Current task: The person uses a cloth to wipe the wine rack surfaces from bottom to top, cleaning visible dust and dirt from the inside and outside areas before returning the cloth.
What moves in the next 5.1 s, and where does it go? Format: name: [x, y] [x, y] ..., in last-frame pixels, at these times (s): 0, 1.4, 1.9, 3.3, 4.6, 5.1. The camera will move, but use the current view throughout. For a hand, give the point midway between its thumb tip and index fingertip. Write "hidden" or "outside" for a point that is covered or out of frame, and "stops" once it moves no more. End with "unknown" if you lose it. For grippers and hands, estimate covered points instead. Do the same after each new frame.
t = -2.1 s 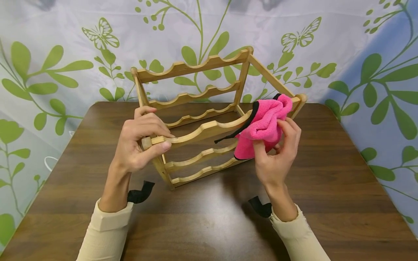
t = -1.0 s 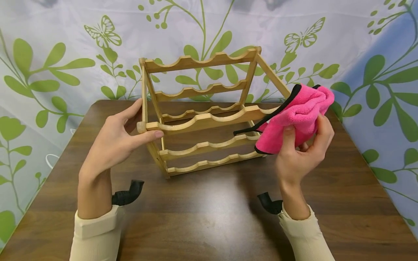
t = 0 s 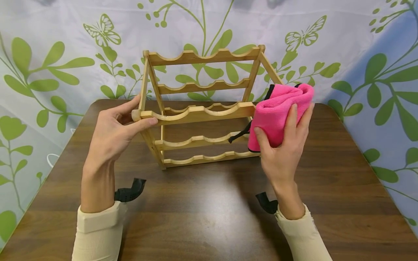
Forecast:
pink cloth with black trim: [279, 115] [236, 133] [218, 143] [157, 137] [208, 132] [224, 131]
left hand: [152, 107] [151, 106] [152, 106] [146, 101] stops
right hand: [278, 115] [241, 132] [222, 143] [165, 138] [215, 129] [233, 127]

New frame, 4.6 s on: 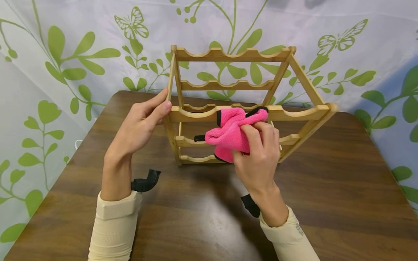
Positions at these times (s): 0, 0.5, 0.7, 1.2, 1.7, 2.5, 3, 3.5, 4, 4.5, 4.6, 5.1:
pink cloth with black trim: [234, 133] [251, 133] [258, 134] [289, 133] [286, 137] [186, 162] [194, 156] [204, 156] [218, 156] [232, 155] [234, 155] [249, 157]
right hand: [242, 130] [261, 130] [267, 130] [299, 127] [295, 131] [194, 162] [206, 158] [218, 158] [235, 159] [249, 160] [252, 160] [268, 160]

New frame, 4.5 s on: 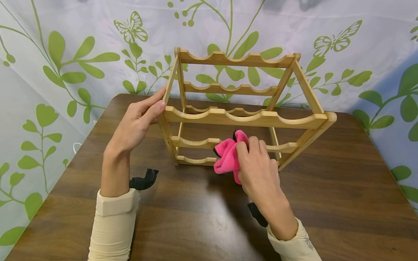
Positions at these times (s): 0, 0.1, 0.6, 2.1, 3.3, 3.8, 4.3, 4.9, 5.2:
pink cloth with black trim: [231, 155] [233, 155] [248, 157] [202, 149] [254, 153] [250, 158] [308, 124] [279, 128] [273, 130]
right hand: [247, 160] [250, 159] [266, 159] [214, 151] [266, 149] [264, 156] [323, 123] [285, 126] [284, 125]

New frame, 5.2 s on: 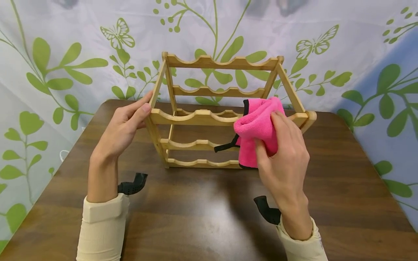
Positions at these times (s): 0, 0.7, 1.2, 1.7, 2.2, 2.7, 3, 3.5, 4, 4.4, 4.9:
pink cloth with black trim: [257, 130] [211, 131] [189, 147] [202, 143] [221, 143] [241, 144] [257, 142] [281, 139] [233, 156] [177, 170] [186, 160]
right hand: [266, 125] [215, 139] [197, 151] [211, 144] [230, 143] [255, 146] [273, 146] [302, 142] [250, 157] [192, 170] [203, 161]

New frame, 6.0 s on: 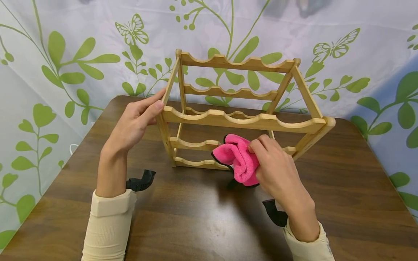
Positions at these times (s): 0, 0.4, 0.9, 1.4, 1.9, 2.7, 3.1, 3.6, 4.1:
pink cloth with black trim: [240, 158] [248, 161] [266, 161] [278, 160] [269, 161] [266, 183] [265, 196] [244, 195] hidden
right hand: [259, 157] [268, 158] [283, 158] [294, 154] [286, 160] [279, 179] [276, 191] [251, 188] unknown

